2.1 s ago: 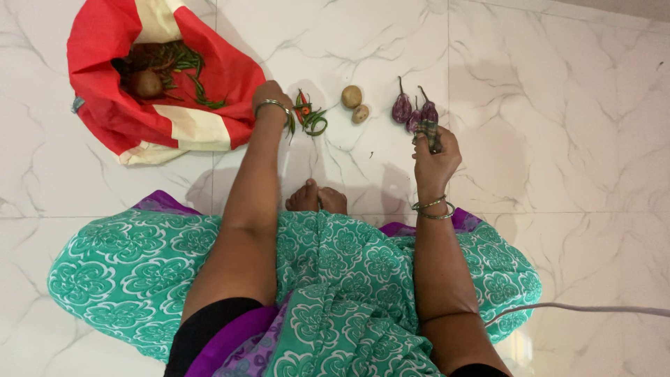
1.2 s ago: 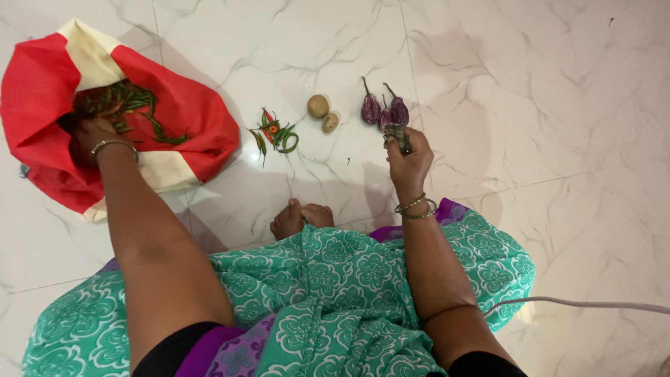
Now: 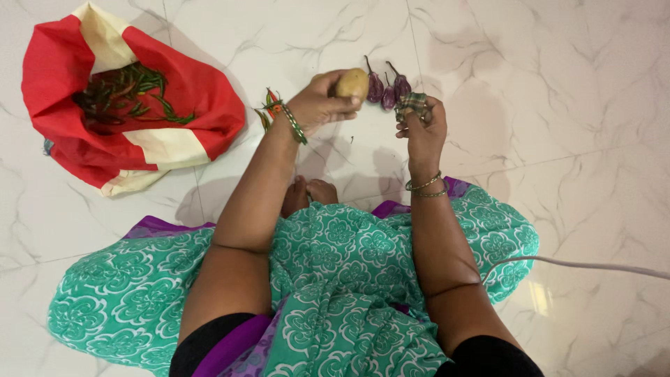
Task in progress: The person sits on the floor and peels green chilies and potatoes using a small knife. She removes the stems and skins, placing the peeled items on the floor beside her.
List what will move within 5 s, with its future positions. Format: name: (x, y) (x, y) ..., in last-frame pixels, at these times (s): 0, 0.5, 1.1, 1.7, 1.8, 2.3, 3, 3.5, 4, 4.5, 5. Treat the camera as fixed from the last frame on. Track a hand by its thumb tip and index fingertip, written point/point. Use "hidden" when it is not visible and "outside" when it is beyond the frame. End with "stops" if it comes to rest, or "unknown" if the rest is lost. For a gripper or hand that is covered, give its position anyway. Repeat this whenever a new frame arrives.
large brown potato: (353, 85) (376, 96) (377, 99) (387, 114) (382, 108) (382, 117) (380, 117) (371, 97) (365, 96) (374, 108) (366, 98)
small green checked cloth: (415, 108) (396, 119) (401, 116) (412, 116) (404, 117) (408, 118) (407, 115) (393, 121) (386, 124) (405, 115) (378, 127)
left hand: (357, 100)/(356, 75) (375, 113)/(382, 90) (370, 104)/(378, 87) (384, 122)/(388, 97) (380, 116)/(382, 90) (380, 126)/(382, 100) (381, 124)/(382, 99) (374, 104)/(369, 88) (370, 99)/(366, 90) (379, 111)/(371, 97) (372, 102)/(363, 82)
right hand: (408, 109)/(415, 99) (391, 123)/(399, 113) (393, 121)/(400, 111) (403, 116)/(408, 106) (396, 121)/(402, 110) (398, 117)/(404, 108) (397, 117)/(402, 108) (388, 120)/(391, 111) (382, 126)/(384, 115) (396, 116)/(401, 105) (373, 128)/(380, 116)

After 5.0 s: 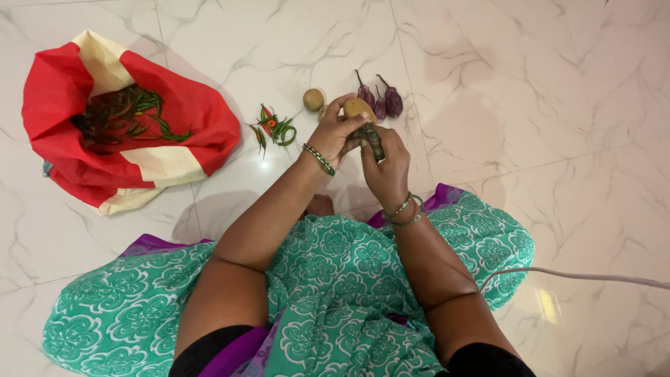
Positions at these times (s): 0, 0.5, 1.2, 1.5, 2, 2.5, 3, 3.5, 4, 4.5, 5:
large brown potato: (358, 112) (366, 122) (362, 121) (352, 115) (363, 123) (352, 116) (357, 117) (364, 130) (365, 129) (363, 125) (362, 124)
small green checked cloth: (371, 139) (398, 127) (391, 124) (381, 126) (388, 118) (363, 139) (379, 129) (390, 124) stops
left hand: (365, 115)/(355, 96) (372, 127)/(363, 105) (366, 123)/(360, 101) (356, 111)/(356, 102) (355, 108)/(362, 104) (346, 102)/(354, 103) (363, 111)/(362, 109) (365, 113)/(373, 123) (364, 112)/(373, 120) (359, 114)/(367, 114) (353, 107)/(367, 119)
right hand: (367, 141)/(372, 129) (388, 127)/(393, 123) (384, 121)/(385, 120) (373, 125)/(376, 120) (383, 117)/(381, 116) (359, 138)/(362, 128) (372, 130)/(375, 123) (382, 123)/(384, 119) (383, 128)/(389, 121) (380, 129)/(384, 125) (386, 129)/(389, 123)

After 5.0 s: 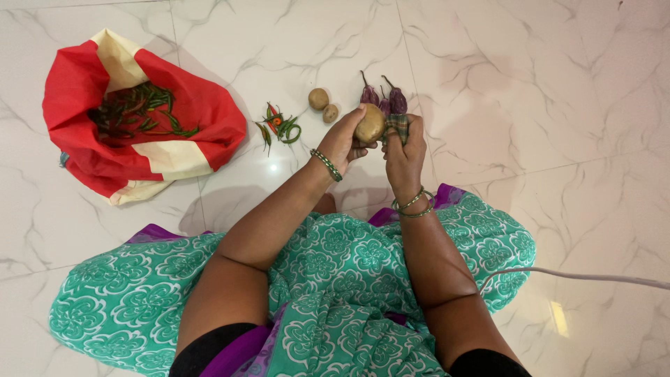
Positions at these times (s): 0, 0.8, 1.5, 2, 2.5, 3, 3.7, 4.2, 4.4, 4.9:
small green checked cloth: (396, 128) (391, 131) (395, 127) (369, 138) (386, 132) (394, 125) (396, 126) (401, 125) (389, 132) (398, 124)
left hand: (360, 106)/(373, 119) (367, 115)/(368, 112) (364, 117)/(367, 111) (363, 113)/(359, 102) (376, 116)/(367, 110) (377, 115)/(372, 118) (373, 112)/(377, 130) (378, 114)/(382, 126) (375, 108)/(379, 124) (379, 112)/(383, 124)
right hand: (392, 129)/(396, 123) (384, 132)/(389, 122) (387, 126)/(390, 125) (371, 140)/(376, 129) (380, 132)/(382, 124) (387, 125)/(389, 124) (390, 126)/(391, 123) (395, 128)/(399, 121) (383, 132)/(387, 124) (393, 126)/(397, 119)

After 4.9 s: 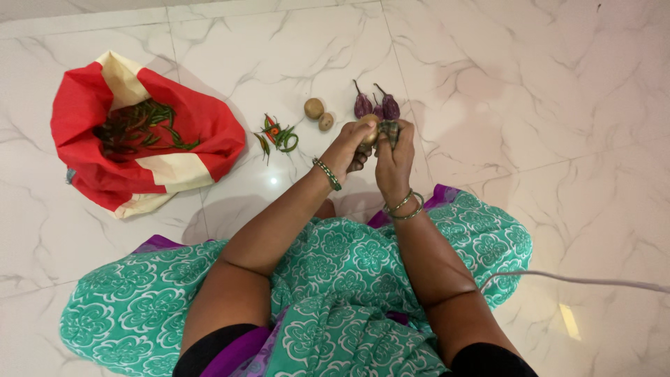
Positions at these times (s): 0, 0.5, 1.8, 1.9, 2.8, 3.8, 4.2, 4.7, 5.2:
large brown potato: (367, 129) (368, 133) (373, 141) (367, 134) (363, 136) (365, 128) stops
small green checked cloth: (388, 131) (391, 133) (402, 133) (392, 138) (386, 145) (371, 144) (372, 144) (370, 143) (383, 138)
left hand: (370, 120)/(375, 132) (374, 127)/(370, 134) (386, 162)/(372, 124) (382, 157)/(368, 117) (372, 159)/(365, 115) (364, 151)/(365, 109) (363, 150)/(365, 107) stops
right hand: (384, 133)/(388, 126) (384, 132)/(386, 128) (398, 135)/(401, 125) (390, 141)/(392, 132) (381, 144)/(386, 138) (375, 146)/(376, 132) (376, 147)/(378, 133) (373, 145)/(374, 134) (378, 139)/(381, 128)

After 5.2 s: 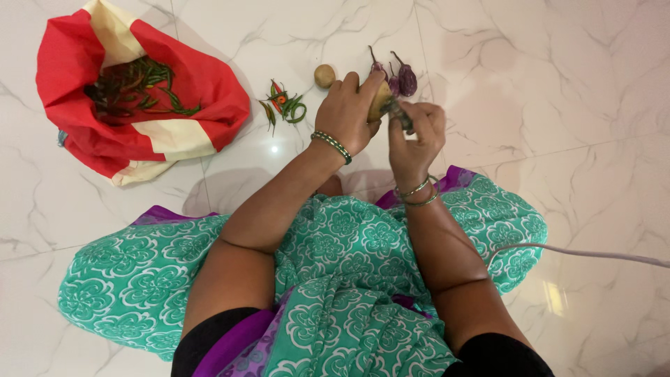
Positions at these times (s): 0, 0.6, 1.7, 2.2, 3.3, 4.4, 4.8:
large brown potato: (379, 101) (377, 104) (377, 100) (380, 113) (386, 117) (390, 103) (388, 99)
small green checked cloth: (399, 114) (400, 112) (397, 114) (401, 113) (411, 105) (420, 107) (412, 113)
left hand: (375, 125)/(380, 72) (372, 127)/(381, 75) (376, 126)/(382, 74) (375, 134)/(386, 87) (376, 139)/(392, 94) (402, 117)/(395, 97) (391, 101)/(392, 96)
right hand: (393, 115)/(398, 103) (395, 114)/(401, 103) (392, 117)/(397, 106) (396, 114)/(401, 103) (404, 105)/(403, 96) (415, 109)/(411, 101) (409, 114)/(412, 104)

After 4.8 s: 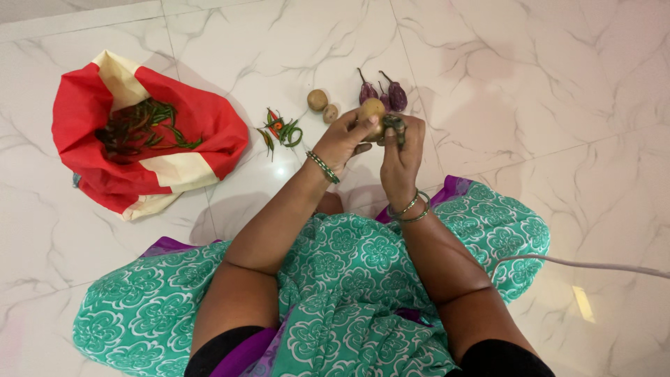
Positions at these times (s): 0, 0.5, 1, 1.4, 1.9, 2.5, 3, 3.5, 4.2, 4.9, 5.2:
large brown potato: (372, 116) (367, 113) (367, 114) (368, 118) (363, 116) (363, 118) (373, 126) (359, 113) (374, 122) (383, 131) (364, 116)
small green checked cloth: (394, 128) (389, 127) (391, 128) (391, 126) (382, 134) (388, 131) (397, 127) (377, 135) (394, 123) (402, 119) (387, 132)
left hand: (373, 118)/(377, 112) (365, 114)/(372, 109) (364, 107)/(371, 116) (361, 106)/(373, 119) (360, 105)/(371, 121) (361, 108)/(368, 119) (376, 121)/(369, 124) (361, 109)/(357, 112) (378, 122)/(368, 117) (390, 133)/(378, 123) (371, 116)/(361, 111)
right hand: (391, 129)/(393, 119) (386, 129)/(386, 117) (389, 129)/(390, 119) (387, 128)/(389, 118) (378, 136)/(381, 127) (382, 130)/(384, 124) (392, 125)/(392, 120) (376, 136)/(378, 130) (393, 125)/(388, 121) (402, 123)/(395, 118) (384, 130)/(383, 126)

